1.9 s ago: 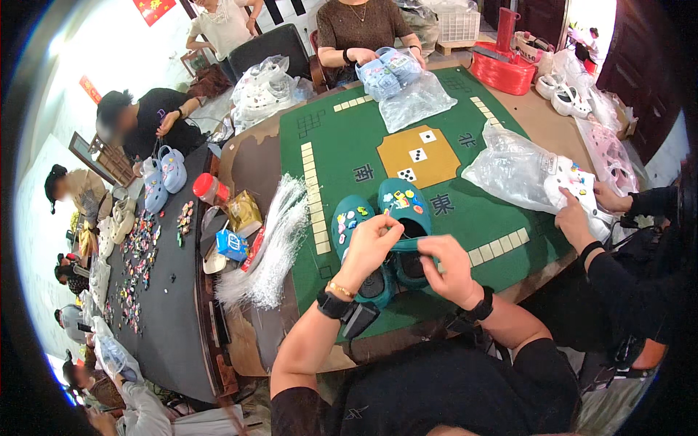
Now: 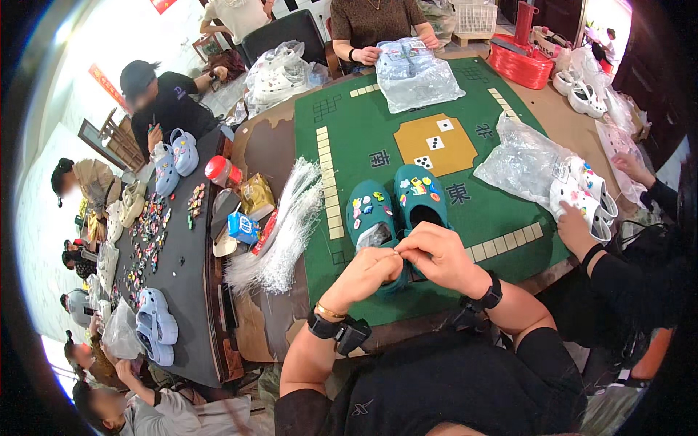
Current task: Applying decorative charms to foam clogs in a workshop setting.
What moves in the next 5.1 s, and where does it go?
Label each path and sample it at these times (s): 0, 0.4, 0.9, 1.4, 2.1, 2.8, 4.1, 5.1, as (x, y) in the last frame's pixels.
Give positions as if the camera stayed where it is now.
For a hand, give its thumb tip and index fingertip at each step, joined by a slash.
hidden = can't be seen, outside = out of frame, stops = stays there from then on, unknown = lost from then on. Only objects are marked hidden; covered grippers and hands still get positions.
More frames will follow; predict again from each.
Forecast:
teal clog with charms: (421, 213) (421, 213) (421, 213) (421, 213) (421, 213) (424, 219) (411, 227) (411, 227)
thin white plastic tie: hidden hidden hidden hidden hidden hidden (278, 233) (302, 253)
left hand: (397, 258)/(392, 275) (396, 249)/(395, 242) (400, 253)/(397, 248) (404, 255)/(402, 252) (378, 257)/(378, 249) (308, 248)/(308, 249) (284, 235)/(282, 234) (306, 257)/(301, 251)
right hand: (405, 253)/(402, 248) (408, 247)/(408, 243) (409, 251)/(410, 246) (414, 249)/(416, 247) (428, 251)/(420, 239) (458, 226)/(455, 211) (453, 235)/(451, 216) (305, 251)/(307, 248)

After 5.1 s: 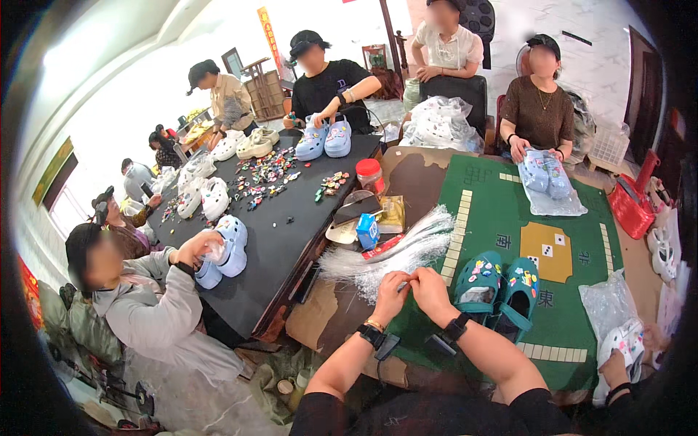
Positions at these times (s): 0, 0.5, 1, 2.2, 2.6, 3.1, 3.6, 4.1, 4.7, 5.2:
thin white plastic tie: (409, 280) (416, 280) (493, 285) (517, 333) (524, 339) (520, 340) (518, 340) (516, 341) (519, 342) (531, 331)
left hand: (408, 286)/(409, 278) (402, 287)/(406, 267) (410, 301)/(411, 273) (505, 335)/(515, 320) (520, 341)/(513, 329) (526, 331)/(518, 332) (518, 335)/(517, 332) (518, 336)/(517, 333) (515, 334)/(512, 335) (532, 315)/(528, 317)
right hand: (414, 280)/(415, 279) (422, 281)/(422, 282) (509, 273)/(508, 272) (523, 333)/(523, 329) (533, 332)/(532, 334) (517, 348)/(531, 326) (517, 346)/(535, 324) (513, 347)/(530, 324) (516, 345)/(530, 325) (534, 344)/(535, 346)

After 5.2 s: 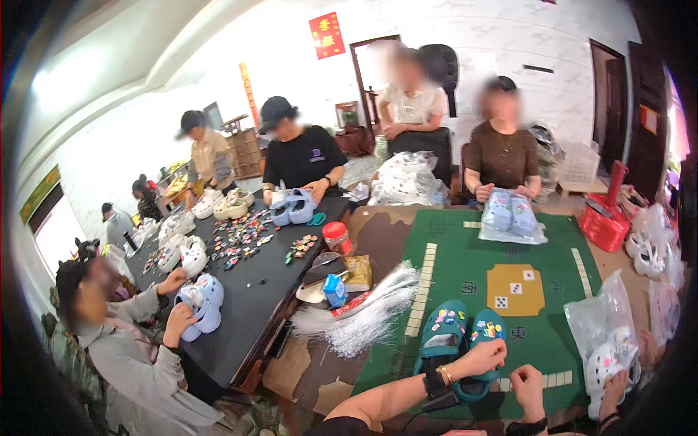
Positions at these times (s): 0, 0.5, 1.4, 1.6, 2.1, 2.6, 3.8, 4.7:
thin white plastic tie: (507, 367) (513, 350) (508, 359) (508, 361) (507, 361) hidden (497, 370) (496, 372)
left hand: (505, 353)/(501, 355) (510, 351)/(507, 353) (504, 360)/(506, 358) (504, 361)/(505, 357) (503, 363)/(503, 361) (505, 358)/(504, 356) (493, 370)/(499, 360) (492, 374)/(502, 355)
right hand: (513, 379)/(515, 380) (515, 356)/(513, 353) (513, 361)/(513, 358) (513, 362)/(513, 360) (511, 362)/(511, 363) (511, 357)/(510, 360) (505, 372)/(505, 366) (498, 373)/(497, 372)

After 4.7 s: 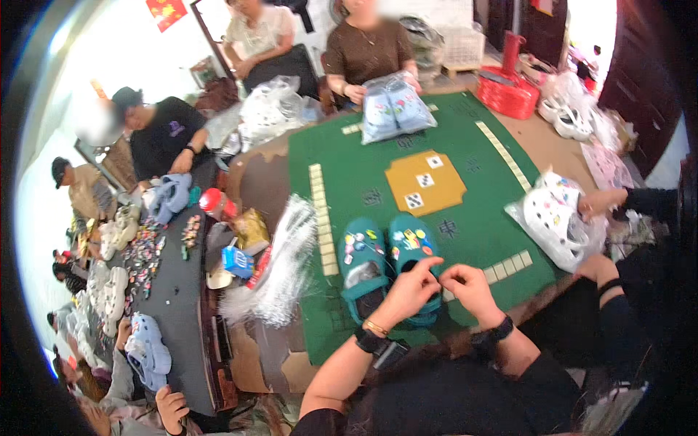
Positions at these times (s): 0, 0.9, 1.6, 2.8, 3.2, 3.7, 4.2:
left hand: (438, 286)/(439, 262) (442, 288)/(447, 262) (440, 288)/(447, 260) (403, 301)/(393, 253) (394, 326)/(384, 251) (398, 321)/(384, 255) (387, 310)/(355, 277)
right hand: (444, 282)/(442, 280) (449, 282)/(447, 282) (448, 283)/(447, 282) (429, 291)/(423, 262) (409, 316)/(391, 253) (405, 320)/(393, 263) (401, 315)/(401, 287)

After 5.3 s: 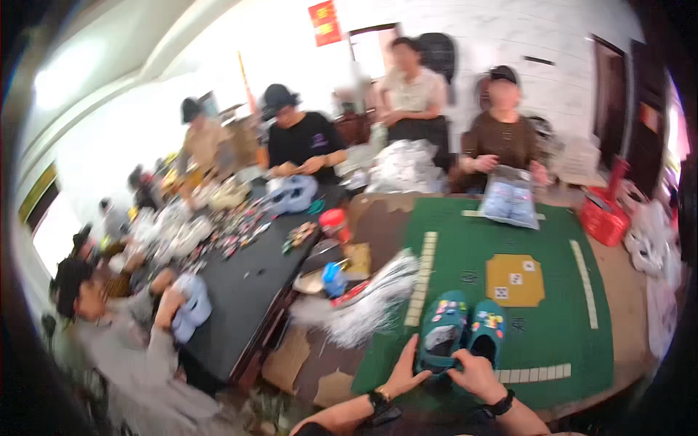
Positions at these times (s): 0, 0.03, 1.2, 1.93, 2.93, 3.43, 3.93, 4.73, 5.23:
teal clog with charms and paper stuffing: (443, 332) (445, 336) (552, 292) stops
teal clog with charms: (486, 336) (486, 339) (588, 306) (581, 317) stops
thin white plastic tie: hidden hidden hidden hidden (384, 302) (409, 341) (405, 333) (537, 340) (504, 360)
left hand: (433, 371)/(417, 336) (433, 371)/(418, 336) (379, 319)/(374, 309) (357, 301)/(356, 301) (381, 308)/(380, 300) (410, 345)/(409, 341) (395, 328)/(380, 298) (393, 316)/(378, 293) (441, 368)/(442, 341)
right hand: (451, 371)/(456, 358) (455, 369)/(460, 356) (570, 323)/(573, 305) (504, 370)/(506, 359) (469, 353)/(469, 345) (409, 345)/(398, 325) (413, 337)/(408, 335) (549, 336)/(541, 338) (507, 363)/(504, 367)

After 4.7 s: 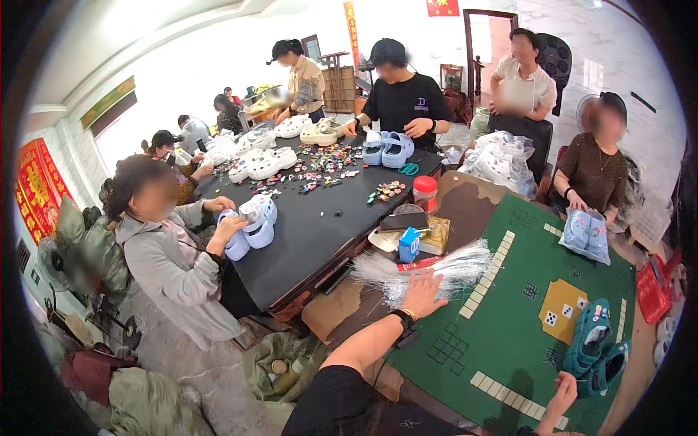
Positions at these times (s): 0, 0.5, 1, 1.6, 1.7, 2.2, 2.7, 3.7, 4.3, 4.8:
thin white plastic tie: (558, 376) (523, 383) (501, 390) (498, 378) (499, 380) (489, 381) (491, 380) (483, 379) stops
left hand: (445, 301)/(438, 273) (468, 369)/(480, 341) (469, 381)/(474, 374) (423, 266)/(420, 266) (426, 275)/(426, 264) (481, 381)/(477, 385) stops
right hand: (569, 377)/(562, 376) (524, 388)/(519, 391) (496, 392)/(487, 394) (504, 381)/(499, 380) (505, 382)/(500, 381) (507, 380)/(503, 380) (509, 378)/(505, 379) (576, 365)/(570, 348) (554, 361)/(541, 348) (521, 362)/(506, 355)

